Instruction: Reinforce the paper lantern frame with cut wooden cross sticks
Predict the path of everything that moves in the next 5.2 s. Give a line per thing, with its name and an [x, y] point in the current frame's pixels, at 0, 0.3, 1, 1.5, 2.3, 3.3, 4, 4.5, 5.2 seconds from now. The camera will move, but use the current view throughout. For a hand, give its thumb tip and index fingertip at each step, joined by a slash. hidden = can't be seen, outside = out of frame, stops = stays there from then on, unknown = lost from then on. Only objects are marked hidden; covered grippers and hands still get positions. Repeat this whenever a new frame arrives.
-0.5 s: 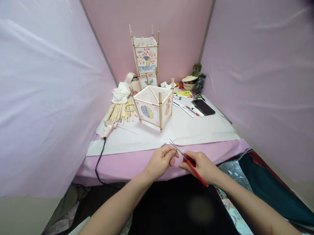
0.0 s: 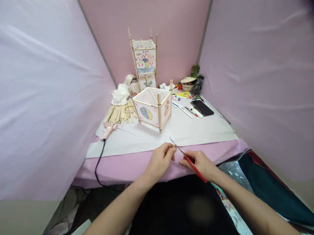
red-handled scissors: [189, 161] [187, 163] [192, 163] [203, 167] [217, 176] [212, 173] [207, 171] [212, 156] [188, 124]
wooden cross stick: [174, 148] [170, 155] [157, 179] hidden hidden [174, 182] [182, 161] [188, 146] [156, 142]
left hand: [175, 148]/[176, 151] [174, 151]/[178, 156] [178, 148]/[177, 157] [190, 155]/[191, 160] [202, 155]/[201, 164] [199, 157]/[197, 165] [194, 156]/[197, 164] [188, 147]/[192, 151] [158, 116]/[160, 116]
right hand: [180, 162]/[190, 165] [177, 164]/[182, 161] [182, 166]/[193, 167] [190, 168]/[198, 170] [204, 175]/[218, 183] [198, 171]/[212, 177] [196, 167]/[206, 172] [200, 153]/[213, 160] [188, 126]/[191, 126]

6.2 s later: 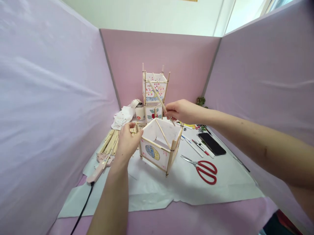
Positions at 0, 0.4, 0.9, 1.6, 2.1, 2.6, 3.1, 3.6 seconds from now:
wooden cross stick: [161, 102] [159, 118] [159, 124] [156, 131] [156, 132] [143, 131] [140, 132] [139, 132]
short paper lantern with moon and blue panels: [160, 144] [159, 144] [159, 145] [158, 145] [158, 145] [159, 146] [160, 149] [160, 151]
left hand: [142, 130]/[136, 125] [143, 132]/[141, 135] [140, 132]/[141, 137] [138, 134]/[140, 135] [139, 132]/[140, 131] stops
right hand: [166, 113]/[169, 119] [167, 123]/[168, 128] [169, 126]/[170, 131] [168, 131]/[168, 134] [167, 134]/[165, 135] [147, 132]/[149, 129] [150, 131]/[147, 132] [154, 130]/[150, 133]

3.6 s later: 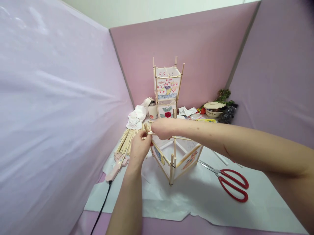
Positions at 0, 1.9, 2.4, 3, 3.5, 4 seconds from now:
wooden cross stick: [152, 133] [175, 136] [175, 136] [194, 137] stops

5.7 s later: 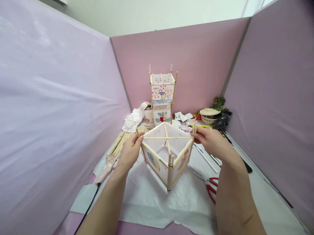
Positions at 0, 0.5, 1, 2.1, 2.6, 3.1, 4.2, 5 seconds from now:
wooden cross stick: [167, 138] [166, 136] [166, 136] [175, 146] [175, 146] [174, 146] [173, 148] [169, 169]
short paper lantern with moon and blue panels: [167, 155] [166, 151] [166, 151] [173, 165] [172, 164] [173, 165] [173, 168] [167, 170]
left hand: [144, 136]/[145, 133] [143, 148]/[142, 139] [151, 165]/[151, 159] unknown
right hand: [193, 134]/[193, 140] [191, 126]/[188, 121] [198, 142]/[194, 137] [179, 185]/[197, 166] [192, 182]/[193, 168] [196, 183]/[197, 166] [197, 196]/[197, 178] [199, 199]/[202, 174]

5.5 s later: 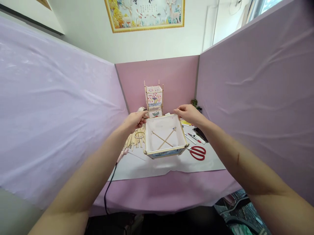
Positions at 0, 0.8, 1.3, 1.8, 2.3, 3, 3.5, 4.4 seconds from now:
red-handled scissors: [195, 151] [194, 151] [198, 144] [199, 147] stops
short paper lantern with moon and blue panels: [165, 137] [165, 139] [165, 135] [167, 134] [167, 133] [167, 133] [167, 133] [169, 132]
left hand: [148, 112]/[148, 118] [147, 148]/[141, 138] [154, 151]/[155, 144] [155, 154]/[154, 145] [157, 156]/[154, 144] [158, 154]/[153, 145] [152, 151]/[154, 152] [130, 141]/[129, 141]
right hand: [174, 110]/[177, 117] [193, 149]/[190, 147] [191, 144]/[189, 140] [180, 152]/[179, 142] [181, 150]/[180, 139] [181, 150]/[179, 146] [181, 151]/[179, 147] [181, 151]/[180, 149]

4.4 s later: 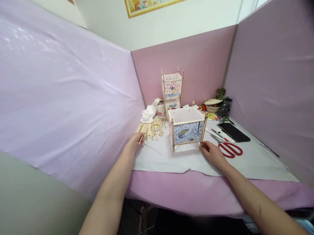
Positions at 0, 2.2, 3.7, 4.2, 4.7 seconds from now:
left hand: [146, 132]/[145, 132] [153, 125]/[151, 123] [146, 130]/[146, 130] [147, 131]/[146, 132] [147, 128]/[145, 130]

